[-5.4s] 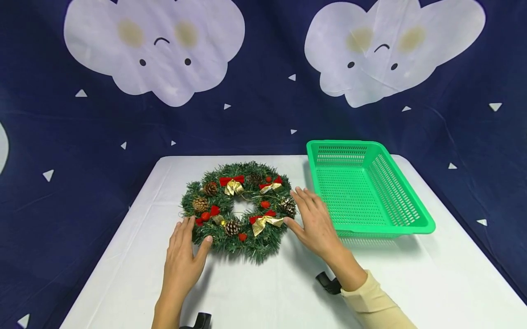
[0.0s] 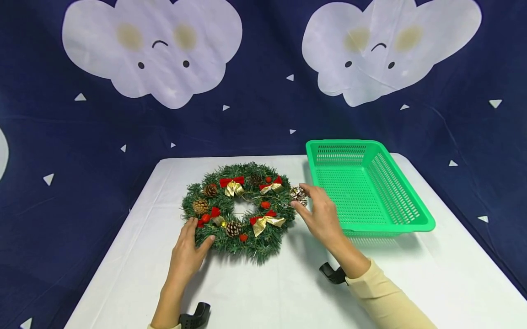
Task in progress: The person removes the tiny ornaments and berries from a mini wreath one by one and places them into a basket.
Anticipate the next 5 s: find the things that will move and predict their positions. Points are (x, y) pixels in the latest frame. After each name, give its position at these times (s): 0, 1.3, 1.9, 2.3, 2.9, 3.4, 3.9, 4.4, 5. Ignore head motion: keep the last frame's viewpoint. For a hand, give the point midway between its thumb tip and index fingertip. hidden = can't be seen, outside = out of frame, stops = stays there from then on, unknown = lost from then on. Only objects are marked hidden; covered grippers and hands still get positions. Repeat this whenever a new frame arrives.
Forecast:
white-tipped pine cone: (298, 196) (336, 183) (349, 182) (353, 183) (353, 184) (352, 184) (350, 185) (348, 187) (346, 191)
right hand: (296, 194) (336, 183) (349, 182) (352, 183) (354, 183) (352, 182) (351, 183) (348, 188) (346, 192)

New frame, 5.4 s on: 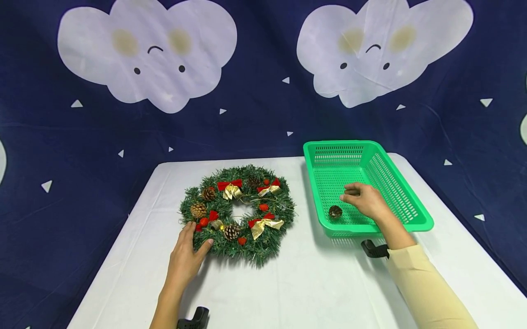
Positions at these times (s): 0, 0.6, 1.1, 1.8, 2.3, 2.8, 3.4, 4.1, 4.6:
right hand: (343, 192) (346, 186) (340, 184) (320, 187) (303, 190) (289, 194) (272, 201) (255, 211) (244, 220)

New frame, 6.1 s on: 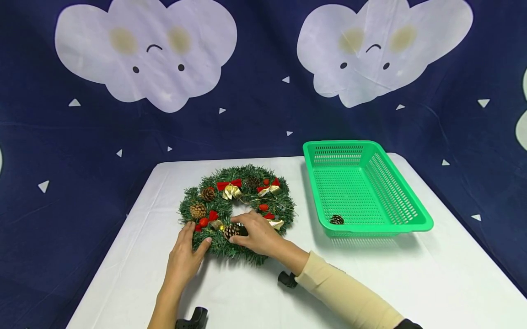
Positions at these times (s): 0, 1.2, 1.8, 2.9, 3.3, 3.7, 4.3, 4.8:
white-tipped pine cone: (232, 231) (233, 231) (236, 227) (259, 207) (272, 200) (287, 193) (306, 188) (322, 186)
right hand: (230, 230) (229, 232) (232, 228) (256, 209) (270, 201) (285, 194) (304, 188) (320, 186)

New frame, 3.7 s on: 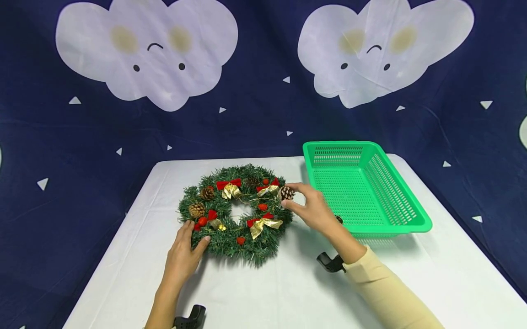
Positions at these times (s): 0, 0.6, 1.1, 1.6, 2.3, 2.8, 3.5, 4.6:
white-tipped pine cone: (287, 193) (305, 188) (322, 187) (334, 186) (345, 186) (348, 186) (348, 190) (348, 194)
right hand: (284, 194) (303, 188) (320, 186) (333, 185) (344, 185) (348, 185) (347, 189) (346, 195)

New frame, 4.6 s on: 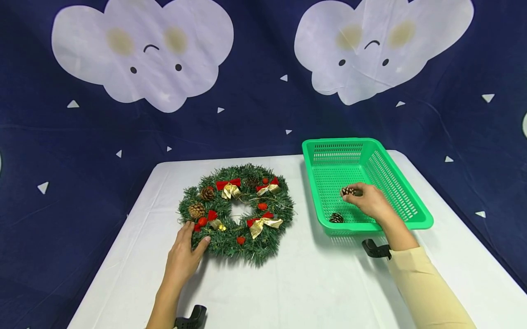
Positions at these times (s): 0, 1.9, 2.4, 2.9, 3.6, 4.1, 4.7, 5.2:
white-tipped pine cone: (348, 192) (338, 210) stops
right hand: (346, 193) (343, 182) (327, 182) (310, 184) (287, 188) (273, 190) (259, 190) (240, 195)

